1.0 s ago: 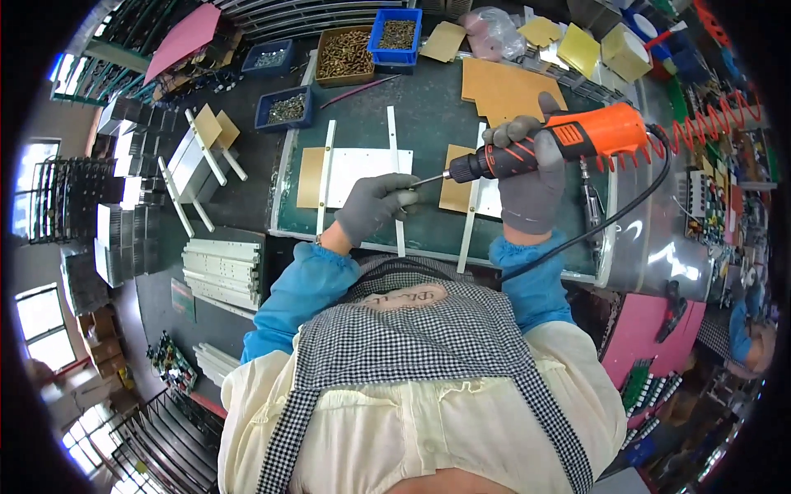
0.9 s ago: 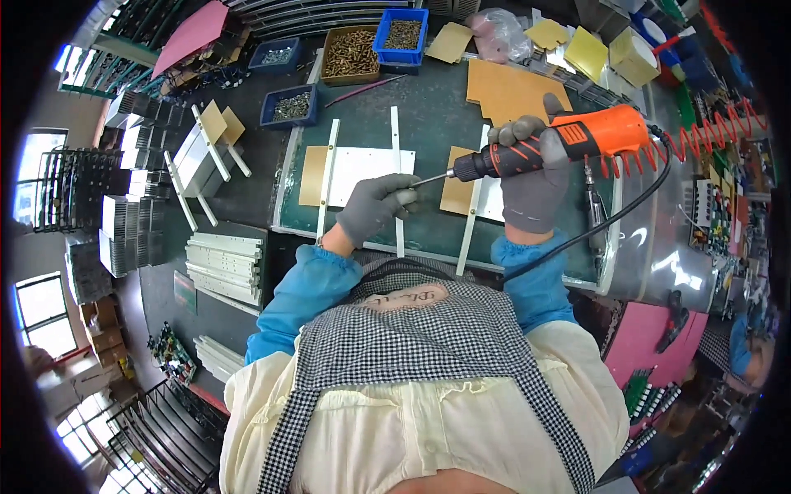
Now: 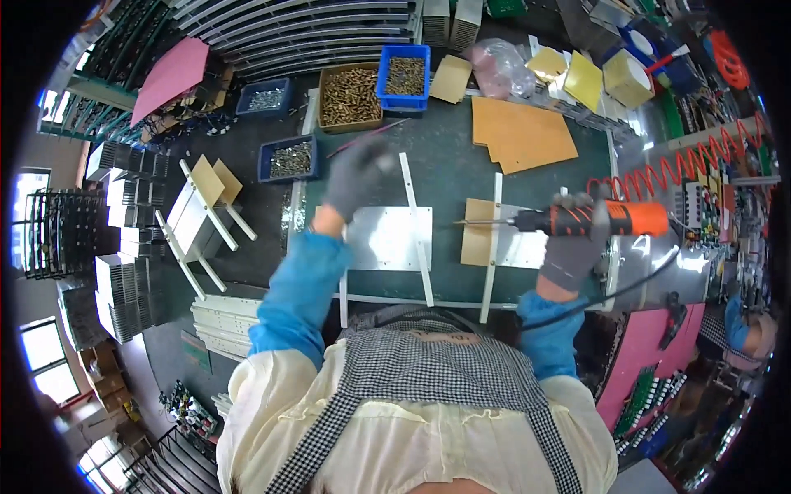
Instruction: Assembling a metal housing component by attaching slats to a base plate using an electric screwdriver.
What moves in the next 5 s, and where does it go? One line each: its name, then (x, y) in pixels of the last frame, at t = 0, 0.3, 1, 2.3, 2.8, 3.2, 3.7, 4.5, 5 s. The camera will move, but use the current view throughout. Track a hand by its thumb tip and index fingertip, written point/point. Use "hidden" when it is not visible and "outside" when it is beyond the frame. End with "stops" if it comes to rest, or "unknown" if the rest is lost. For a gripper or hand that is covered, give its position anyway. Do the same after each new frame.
orange electric screwdriver: (591, 220) (597, 256) (596, 259) (583, 214) (548, 178) (520, 163) (525, 168) (443, 145) (446, 141)
white metal slat: (417, 230) (417, 230) (417, 230) (414, 224) (425, 244) (427, 248) (427, 248) (426, 255) (426, 257)
left hand: (393, 166)/(386, 143) (356, 100)/(348, 89) (349, 106)/(342, 96) (420, 265)/(432, 274) (428, 292)/(433, 276) (430, 294)/(433, 270) stops
right hand: (600, 207)/(598, 185) (605, 245)/(606, 224) (602, 251)/(602, 227) (574, 201)/(562, 187) (510, 177)/(528, 145) (474, 176)/(478, 160) (472, 181)/(487, 146) (408, 189)/(419, 178) (411, 177)/(422, 166)

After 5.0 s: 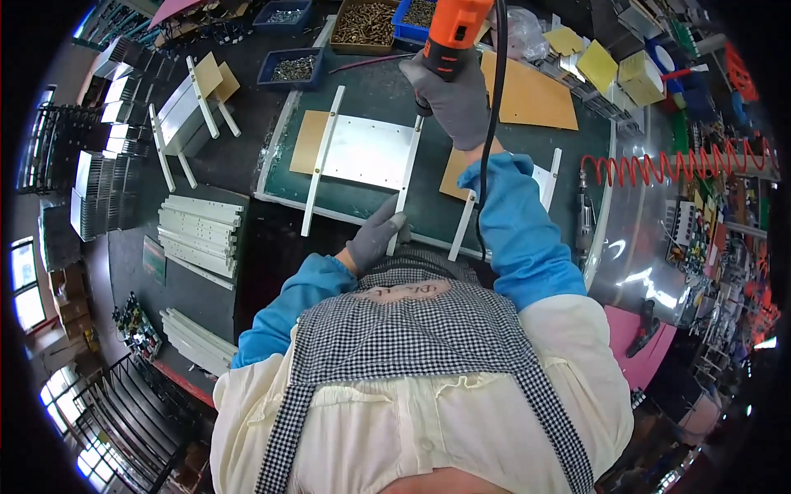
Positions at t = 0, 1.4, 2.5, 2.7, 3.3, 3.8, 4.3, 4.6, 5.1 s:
orange electric screwdriver: (450, 43) (513, 113) (477, 136) (401, 132) (394, 115) (377, 118) (661, 285) (641, 317) (558, 269)
white metal slat: (405, 180) (405, 176) (404, 177) (397, 204) (397, 196) (397, 187) (406, 153) (398, 149) (407, 150)
small brass screw: hidden (374, 192) hidden hidden hidden hidden (406, 171) stops
left hand: (402, 217)/(408, 196) (364, 182)/(379, 183) (403, 216)/(404, 208) (402, 217)/(401, 206) (403, 213)/(405, 210) (399, 208)/(405, 209) (407, 192)/(410, 192) (400, 184)/(403, 184) (404, 191)/(395, 177)
right hand: (408, 68)/(421, 63) (488, 113)/(489, 71) (417, 159)/(431, 126) (372, 188)/(380, 137) (372, 172)/(378, 146) (366, 182)/(373, 128) (660, 295)/(678, 252) (625, 303)/(648, 292) (565, 260)/(560, 249)

